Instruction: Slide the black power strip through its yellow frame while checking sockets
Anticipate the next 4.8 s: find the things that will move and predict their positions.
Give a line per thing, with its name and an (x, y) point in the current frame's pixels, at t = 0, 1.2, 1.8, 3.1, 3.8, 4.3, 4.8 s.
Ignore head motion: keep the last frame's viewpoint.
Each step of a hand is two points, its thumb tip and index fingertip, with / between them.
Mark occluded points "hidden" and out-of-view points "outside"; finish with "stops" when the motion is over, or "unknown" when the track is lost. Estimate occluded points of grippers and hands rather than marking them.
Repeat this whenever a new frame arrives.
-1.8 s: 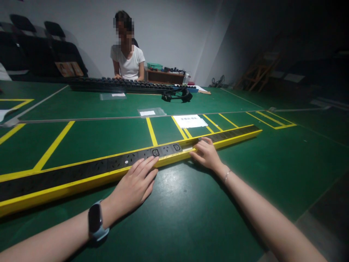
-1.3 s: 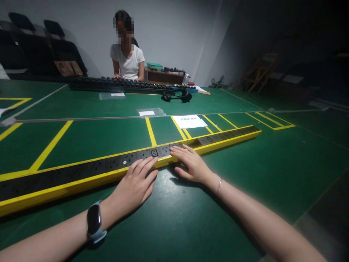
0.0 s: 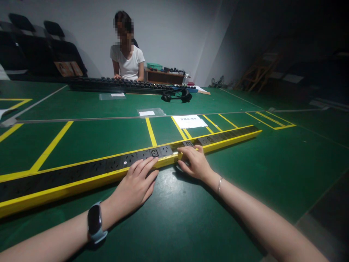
black IEC socket module: (188, 144) (195, 142) (199, 142) (202, 142) stops
black three-pin socket module: (165, 151) (165, 151) (165, 151) (178, 147) (185, 146) (185, 145) (188, 145)
right hand: (179, 161)/(178, 150) (183, 153)/(183, 146) (185, 154)/(188, 155) (182, 161)/(174, 155) (180, 161)/(175, 153) (178, 161)/(174, 151) (177, 160)/(176, 149)

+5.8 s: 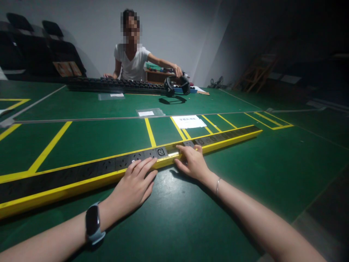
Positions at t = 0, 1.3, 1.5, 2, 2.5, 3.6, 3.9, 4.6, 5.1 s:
long yellow frame: (158, 159) (160, 159) (165, 157) (167, 157) (169, 156) stops
black three-pin socket module: (189, 145) (194, 144) (199, 141) stops
black IEC socket module: (161, 152) (161, 152) (161, 152) (161, 152) (161, 152) (175, 148) (178, 147) (185, 145) (190, 144)
right hand: (176, 159)/(177, 148) (179, 157)/(182, 156) (185, 154)/(187, 154) (184, 154)/(189, 155) (183, 154)/(188, 155) (178, 166)/(173, 154) (177, 165)/(172, 154) (178, 162)/(177, 152) (180, 157)/(181, 148)

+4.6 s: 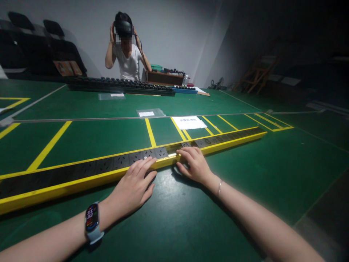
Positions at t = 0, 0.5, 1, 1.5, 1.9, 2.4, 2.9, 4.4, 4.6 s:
long yellow frame: (171, 157) (171, 157) (172, 157) (175, 156) (180, 154) stops
black IEC socket module: (185, 146) (191, 145) (193, 144) (196, 144) (201, 142) stops
black three-pin socket module: (161, 153) (161, 153) (161, 153) (161, 153) (161, 153) (171, 150) (175, 149) (187, 146) (190, 145)
right hand: (179, 163)/(177, 152) (181, 158)/(182, 149) (178, 159)/(177, 151) (181, 156)/(184, 155) (185, 157)/(185, 152) (176, 170)/(169, 158) (182, 162)/(175, 156) (182, 155)/(182, 149) (185, 153)/(183, 149)

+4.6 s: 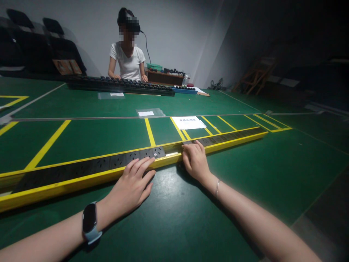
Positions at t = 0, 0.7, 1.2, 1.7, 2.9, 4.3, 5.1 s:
long yellow frame: (179, 154) (179, 153) (183, 152) (189, 150) (188, 151) hidden (187, 153)
black three-pin socket module: (189, 145) (192, 145) (196, 143) stops
black socket module with white dot: (159, 153) (159, 153) (159, 153) (167, 151) (171, 149) (177, 149) (183, 148)
right hand: (184, 153)/(182, 148) (176, 160)/(175, 154) (180, 156)/(183, 156) (173, 171)/(169, 157) (171, 171)/(165, 157) (173, 164)/(170, 156) (176, 158)/(175, 154)

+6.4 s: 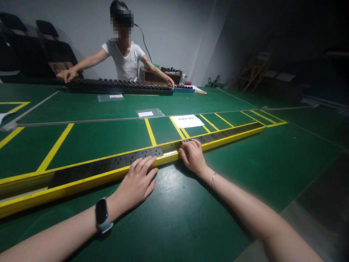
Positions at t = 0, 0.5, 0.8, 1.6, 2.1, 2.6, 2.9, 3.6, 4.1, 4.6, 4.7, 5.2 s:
long yellow frame: (187, 150) (186, 150) (187, 149) (197, 146) stops
black socket module with white dot: (187, 143) (186, 143) (188, 143) (197, 140) stops
black three-pin socket module: (156, 152) (156, 152) (156, 152) (156, 152) (170, 148) (173, 148) (173, 147) (177, 146) (180, 145) (186, 144) (187, 143) (190, 142)
right hand: (181, 150)/(181, 149) (176, 157)/(173, 150) (176, 155)/(177, 154) (180, 159)/(178, 151) (172, 167)/(166, 153) (175, 162)/(168, 151) (173, 163)/(168, 152) (175, 162)/(169, 150) (175, 158)/(173, 149) (178, 153)/(179, 148) (179, 152)/(180, 148) (182, 149)/(183, 145)

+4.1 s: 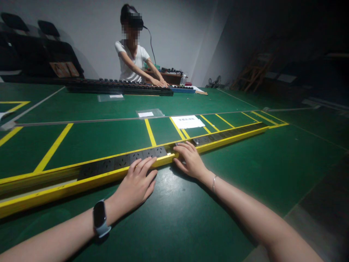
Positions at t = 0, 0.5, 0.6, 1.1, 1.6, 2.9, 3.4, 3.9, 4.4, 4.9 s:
long yellow frame: (197, 147) (198, 147) (198, 147) (198, 147) (197, 147) (207, 141) stops
black three-pin socket module: (181, 146) (187, 145) (188, 144) (190, 143) (190, 143) (200, 138) stops
black three-pin socket module: (160, 152) (160, 152) (160, 152) (160, 152) (160, 152) (160, 152) (170, 145) (171, 145) (178, 143) (178, 143)
right hand: (176, 159)/(173, 150) (179, 155)/(179, 149) (180, 153)/(180, 149) (183, 150)/(183, 146) (177, 155)/(176, 148) (186, 149)/(188, 150) (173, 166)/(169, 150) (175, 161)/(170, 150) (180, 159)/(176, 149) (176, 161)/(173, 148)

